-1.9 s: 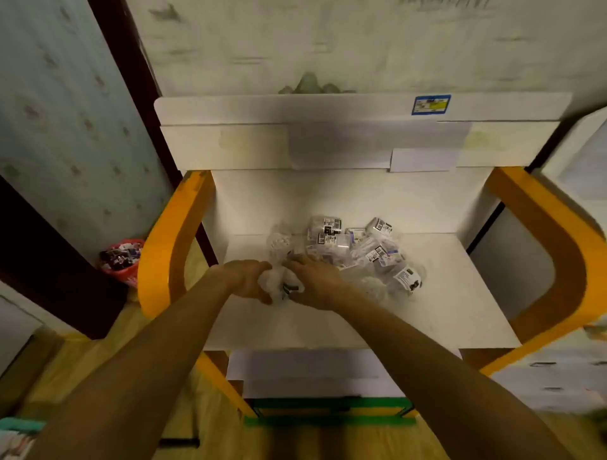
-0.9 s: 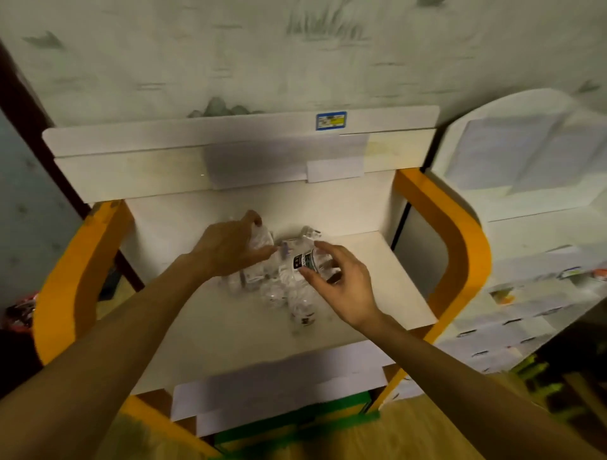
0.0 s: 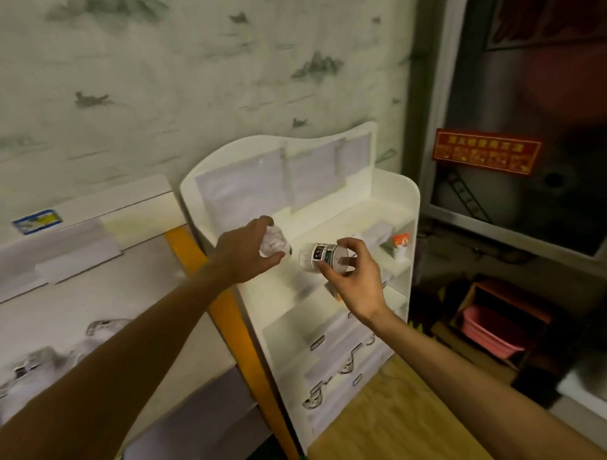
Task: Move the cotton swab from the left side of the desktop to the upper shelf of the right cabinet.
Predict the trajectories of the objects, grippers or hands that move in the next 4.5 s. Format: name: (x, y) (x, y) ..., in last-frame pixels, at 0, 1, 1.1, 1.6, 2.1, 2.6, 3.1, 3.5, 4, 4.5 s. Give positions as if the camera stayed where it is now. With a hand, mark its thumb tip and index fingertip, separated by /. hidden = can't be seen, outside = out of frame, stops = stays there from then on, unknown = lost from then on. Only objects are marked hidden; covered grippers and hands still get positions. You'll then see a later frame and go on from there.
clear round cotton swab jar: (274, 242) (315, 249) (318, 247) (341, 227) (364, 208) stops
black-labelled cotton swab jar: (324, 257) (356, 245) (354, 244) (368, 227) (378, 206) (378, 201) stops
left hand: (286, 255)/(273, 225) (322, 250)/(313, 238) (326, 249)/(316, 238) (348, 227)/(337, 215) (369, 209)/(355, 196) (358, 211)/(341, 199) (298, 215)/(278, 197) (186, 271)/(163, 264) (46, 408)/(15, 402) outside
right hand: (321, 262)/(341, 243) (353, 245)/(360, 233) (352, 244)/(358, 231) (371, 225)/(372, 215) (377, 204)/(382, 193) (380, 192)/(381, 188) (320, 189)/(317, 184) (199, 233)/(196, 221) (103, 350)/(89, 334) (53, 367)/(43, 353)

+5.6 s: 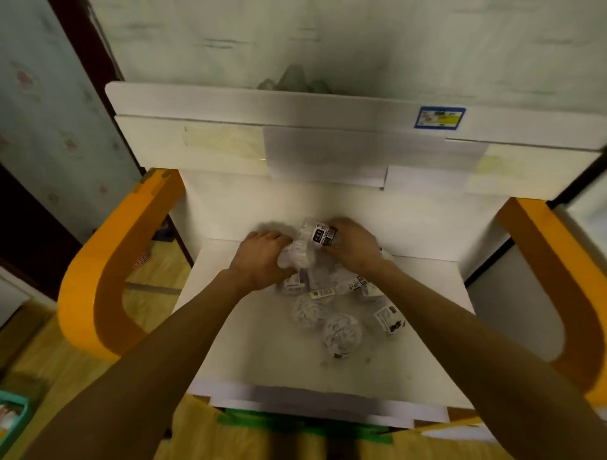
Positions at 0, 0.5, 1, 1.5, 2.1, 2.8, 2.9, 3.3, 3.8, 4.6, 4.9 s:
clear round cotton swab jar: (298, 254) (378, 203) outside outside outside outside outside outside hidden hidden hidden
black-labelled cotton swab jar: (319, 233) (416, 200) outside outside outside outside outside outside hidden hidden hidden
left hand: (298, 267)/(291, 238) (382, 228)/(364, 194) outside outside outside outside outside outside outside (518, 324)/(470, 270) (365, 333)/(329, 291)
right hand: (321, 247)/(329, 230) (411, 220)/(436, 195) outside outside outside outside outside outside outside (567, 301)/(557, 249) (437, 328)/(428, 287)

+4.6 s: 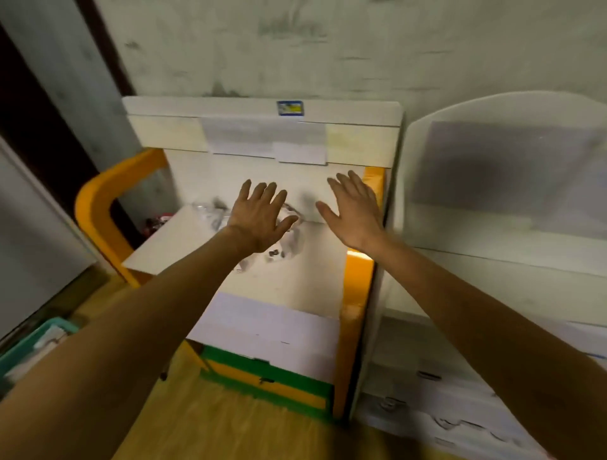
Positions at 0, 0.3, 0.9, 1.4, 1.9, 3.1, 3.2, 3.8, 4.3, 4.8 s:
clear round cotton swab tub: (209, 214) (209, 214) (209, 214) (212, 211) (206, 197) (429, 228) (434, 242) (453, 218) (492, 246) (575, 286)
small blue-labelled cotton swab box: hidden hidden hidden (211, 219) (217, 202) (478, 294) (466, 301) (435, 279) stops
left hand: (286, 216)/(273, 189) (215, 225)/(200, 200) (179, 220)/(167, 193) (203, 213)/(198, 192) (201, 204)/(199, 183) (445, 244)/(442, 200) (444, 261)/(449, 216) (453, 240)/(458, 205) (494, 259)/(501, 229) (579, 303)/(570, 270)
right hand: (315, 203)/(328, 178) (257, 226)/(266, 208) (206, 221)/(219, 200) (200, 230)/(215, 209) (205, 215)/(228, 187) (454, 297)/(500, 287) (441, 304)/(481, 294) (412, 288)/(453, 264) (508, 289)/(539, 282) (606, 336)/outside

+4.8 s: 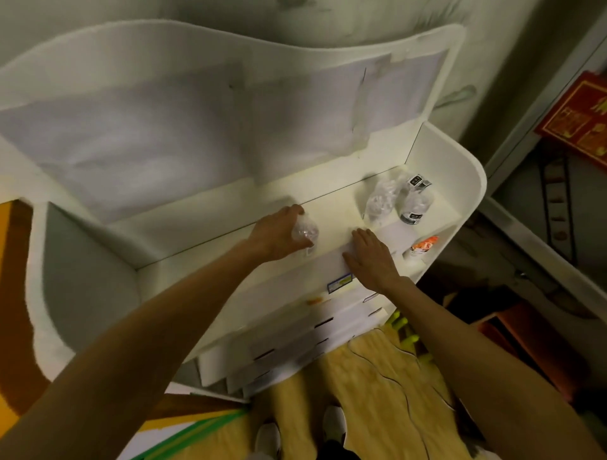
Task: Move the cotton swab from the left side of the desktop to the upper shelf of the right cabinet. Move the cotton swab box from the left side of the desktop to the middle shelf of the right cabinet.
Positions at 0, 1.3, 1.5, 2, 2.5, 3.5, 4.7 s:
small blue-labelled cotton swab box: outside outside outside outside outside outside (59, 402)
left hand: (315, 244)/(301, 211) outside outside outside outside outside outside/(0, 318)
right hand: (347, 252)/(356, 232) outside outside outside outside outside (59, 411)/(115, 348)

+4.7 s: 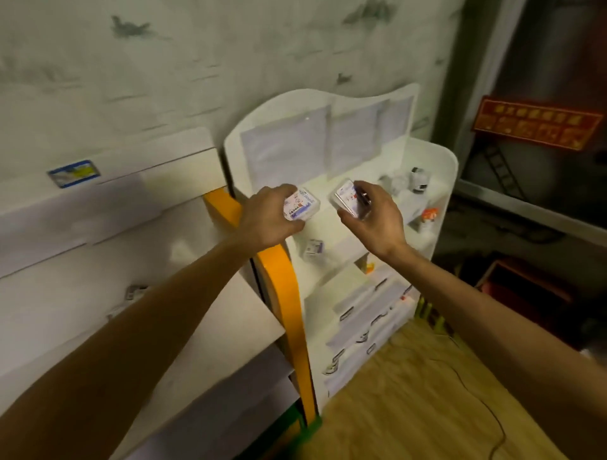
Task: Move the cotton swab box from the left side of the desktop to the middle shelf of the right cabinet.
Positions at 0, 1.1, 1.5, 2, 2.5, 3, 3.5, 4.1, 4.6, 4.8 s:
small blue-labelled cotton swab box: (300, 204) (302, 231) (300, 230) (297, 234) stops
small blue-labelled cotton swab box: (349, 198) (330, 227) (325, 225) (330, 227) stops
black-labelled cotton swab jar: (129, 327) (129, 327) (129, 327) (129, 327) (129, 327) (129, 327) (125, 321) (94, 301) (140, 241) (202, 207)
black-labelled cotton swab jar: (141, 296) (141, 296) (141, 296) (141, 296) (141, 296) (141, 296) (139, 297) (133, 269) (180, 204) (240, 185)
left hand: (306, 222)/(295, 193) (308, 236)/(296, 221) (311, 226)/(290, 217) (281, 180)/(258, 166) (118, 317)/(80, 319) (102, 345)/(66, 346) (136, 330)/(121, 323) (108, 309)/(92, 293) (160, 255)/(141, 234) (220, 221)/(201, 197)
right hand: (341, 212)/(355, 186) (330, 234)/(329, 220) (329, 232)/(325, 216) (299, 172)/(296, 163) (151, 238)/(143, 225) (138, 296)/(136, 282) (129, 311)/(139, 301) (128, 288)/(136, 257) (168, 226)/(192, 190) (232, 206)/(255, 178)

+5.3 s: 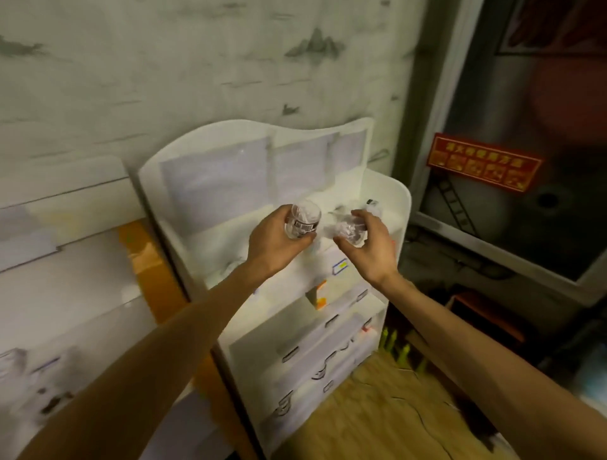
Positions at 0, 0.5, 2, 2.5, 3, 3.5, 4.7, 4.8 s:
black-labelled cotton swab jar: (303, 219) (359, 230) (357, 208) hidden hidden hidden hidden hidden
black-labelled cotton swab jar: (352, 230) (405, 250) (371, 206) hidden hidden hidden hidden hidden
left hand: (319, 234)/(305, 213) (369, 245)/(356, 231) (361, 218)/(339, 198) (324, 208)/(305, 194) (176, 216)/(135, 203) (9, 425)/outside outside outside
right hand: (341, 237)/(359, 214) (398, 255)/(410, 239) (374, 208)/(376, 195) (341, 192)/(345, 178) (216, 217)/(220, 193) (47, 341)/(43, 312) (37, 423)/(11, 392) (36, 425)/(11, 393)

